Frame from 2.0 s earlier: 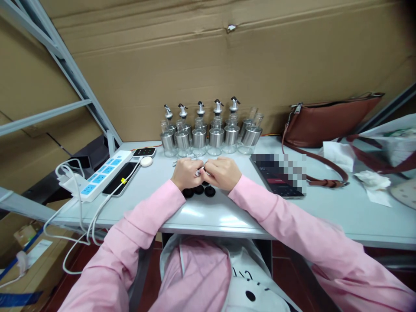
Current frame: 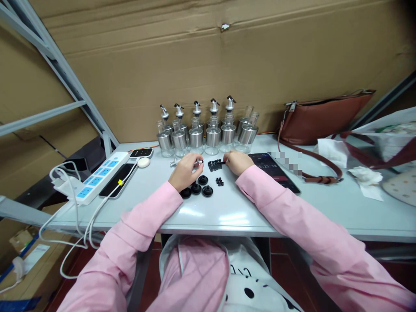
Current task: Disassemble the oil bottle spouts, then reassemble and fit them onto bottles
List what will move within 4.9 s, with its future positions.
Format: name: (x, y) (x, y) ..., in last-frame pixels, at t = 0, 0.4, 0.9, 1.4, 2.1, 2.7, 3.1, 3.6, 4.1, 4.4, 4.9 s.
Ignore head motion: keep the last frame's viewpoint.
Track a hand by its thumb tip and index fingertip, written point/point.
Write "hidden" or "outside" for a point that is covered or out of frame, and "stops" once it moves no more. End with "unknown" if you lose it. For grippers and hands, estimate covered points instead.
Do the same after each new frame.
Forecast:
small black spout cap: (202, 161) (202, 162) (205, 161) (205, 162) (206, 162) (210, 160) (206, 162) (207, 162) (215, 170) (214, 172) (215, 177)
right hand: (228, 162)/(224, 162) (224, 163)/(222, 164) (207, 160)/(207, 163) (204, 162)/(205, 168) (206, 160)/(211, 169) (207, 157)/(217, 165) (205, 163)/(208, 168) (206, 162)/(207, 164) (216, 172)/(216, 175) (212, 174)/(217, 179) (213, 180)/(216, 180)

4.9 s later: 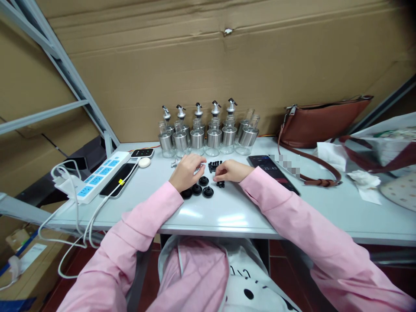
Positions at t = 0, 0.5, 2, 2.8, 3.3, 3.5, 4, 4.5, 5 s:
silver pour spout: (199, 167) (199, 168) (200, 164) (207, 163) (200, 167) (198, 168) (197, 169) (176, 154) (182, 160)
small black spout cap: (215, 178) (217, 182) (220, 184) hidden hidden hidden hidden hidden hidden
round black stopper: hidden hidden hidden (211, 163) (204, 167) (202, 169) (200, 172) (205, 165) (203, 166)
left hand: (203, 166)/(205, 165) (204, 166)/(206, 165) (198, 162)/(194, 161) (208, 170)/(212, 154) (208, 176)/(198, 165) (204, 171)/(193, 168) (196, 164)/(190, 169) (175, 145)/(174, 162) (189, 162)/(184, 151)
right hand: (213, 181)/(217, 182) (213, 185)/(218, 183) (207, 161)/(200, 166) (210, 158)/(216, 160) (203, 165)/(212, 168) (199, 168)/(210, 170) (200, 176)/(210, 179) (206, 169)/(206, 174) (204, 170)/(203, 167)

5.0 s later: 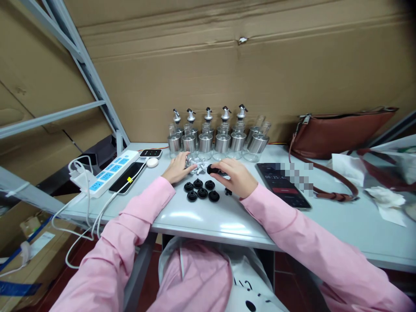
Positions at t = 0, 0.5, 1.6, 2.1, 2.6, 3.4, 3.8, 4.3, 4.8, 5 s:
round black stopper: (211, 170) (210, 185) stops
glass oil bottle with steel sleeve: (239, 130) (239, 130) (239, 130) (239, 131) (236, 135) (224, 152) (227, 157) (243, 155) (246, 154) (242, 151)
silver pour spout: (241, 113) (241, 113) (241, 113) (241, 113) (236, 119) (219, 145) (219, 150) (226, 146) (196, 132) (193, 132)
black spout lever: (245, 108) (245, 108) (245, 108) (244, 107) (237, 115) (214, 141) (213, 146) (210, 153) (187, 129) (184, 129)
small black spout cap: (241, 105) (241, 105) (241, 105) (240, 105) (232, 113) (203, 140) (202, 146) hidden hidden hidden
round black stopper: (240, 118) (240, 118) (240, 118) hidden hidden hidden hidden (232, 147) hidden hidden
left hand: (197, 165)/(191, 154) (200, 171)/(196, 156) (199, 168)/(196, 156) (196, 162)/(195, 150) (199, 133)/(199, 123) (219, 150)/(214, 154) (217, 153)/(204, 157) (210, 148)/(200, 158) (193, 136)/(178, 146) (191, 136)/(177, 146)
right hand: (211, 174)/(210, 170) (209, 188)/(203, 185) (234, 142)/(231, 134) (231, 115)/(239, 115) unknown

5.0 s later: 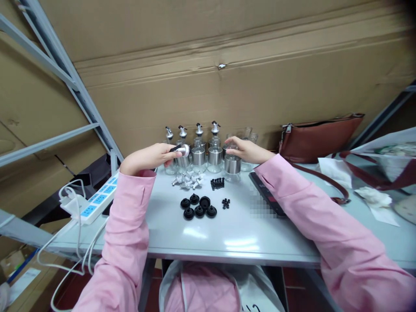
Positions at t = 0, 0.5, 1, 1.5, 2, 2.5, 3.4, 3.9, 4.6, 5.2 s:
glass oil bottle with steel sleeve: (233, 163) (233, 156) (230, 155) stops
silver pour spout: (184, 150) (185, 153) (200, 165) (203, 172) stops
black spout lever: (176, 148) (177, 150) (195, 160) (206, 170) (209, 172) (235, 174) (227, 182) stops
small black spout cap: hidden hidden hidden hidden hidden (197, 167) (196, 167) (201, 170) (207, 166) (204, 166)
left hand: (183, 154)/(170, 164) (185, 157)/(171, 165) (201, 167)/(184, 174) (212, 180)/(196, 183) (207, 182)/(196, 184) (200, 174)/(188, 178) (200, 173)/(187, 177) (205, 176)/(190, 181) (207, 173)/(203, 173) (202, 172)/(195, 174)
right hand: (226, 151)/(225, 145) (235, 148)/(233, 138) (228, 149)/(227, 138) (210, 168)/(210, 172) (217, 170)/(212, 172) (242, 174)/(239, 174) (232, 183)/(228, 186) (205, 172)/(206, 172) (207, 165)/(211, 165) (205, 166)/(206, 170)

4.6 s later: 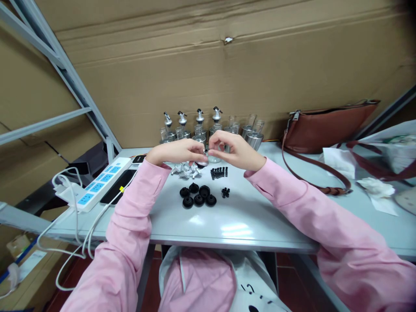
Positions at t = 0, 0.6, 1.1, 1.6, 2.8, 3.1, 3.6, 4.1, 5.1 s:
small black spout cap: (207, 153) (205, 154) (216, 177) (223, 185) (223, 190) stops
round black stopper: (200, 166) (197, 168) (195, 169) (194, 169) (194, 169) (194, 170) (194, 170) (193, 169) (212, 168)
left hand: (207, 161)/(203, 162) (202, 161)/(194, 163) (201, 162)/(190, 159) (202, 163)/(190, 160) (201, 162)/(190, 160) (201, 163)/(191, 160) (201, 162)/(191, 160) (201, 163)/(191, 160) (204, 165)/(206, 164)
right hand: (208, 153)/(211, 153) (205, 154)/(206, 159) (218, 178)/(219, 181) (219, 186)/(225, 183) (224, 188)/(222, 191) (227, 201)/(222, 192) (222, 200)/(221, 196) (222, 203)/(220, 193) (216, 176)/(210, 171)

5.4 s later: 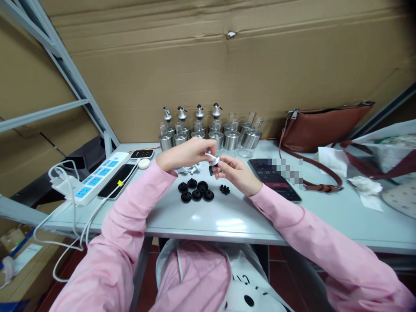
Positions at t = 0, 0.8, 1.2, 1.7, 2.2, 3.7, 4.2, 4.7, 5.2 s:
silver pour spout: (214, 159) (203, 170) (200, 172) (199, 172) (201, 170) (184, 156) (189, 161) stops
round black stopper: (217, 164) (206, 172) (204, 175) (202, 174) (204, 170) (207, 163) (210, 180) (210, 184) (209, 184)
left hand: (213, 159)/(213, 159) (206, 172)/(193, 171) (199, 167)/(190, 170) (198, 159)/(189, 172) (197, 169)/(194, 165) (184, 151)/(182, 154) (193, 162)/(191, 156) (190, 177)/(188, 155) (196, 169)/(193, 155)
right hand: (218, 162)/(213, 162) (203, 170)/(213, 172) (202, 177)/(210, 179) (203, 178)/(205, 186) (204, 171)/(205, 167) (209, 168)/(208, 166) (215, 180)/(205, 178) (218, 183)/(208, 183) (212, 175)/(204, 173)

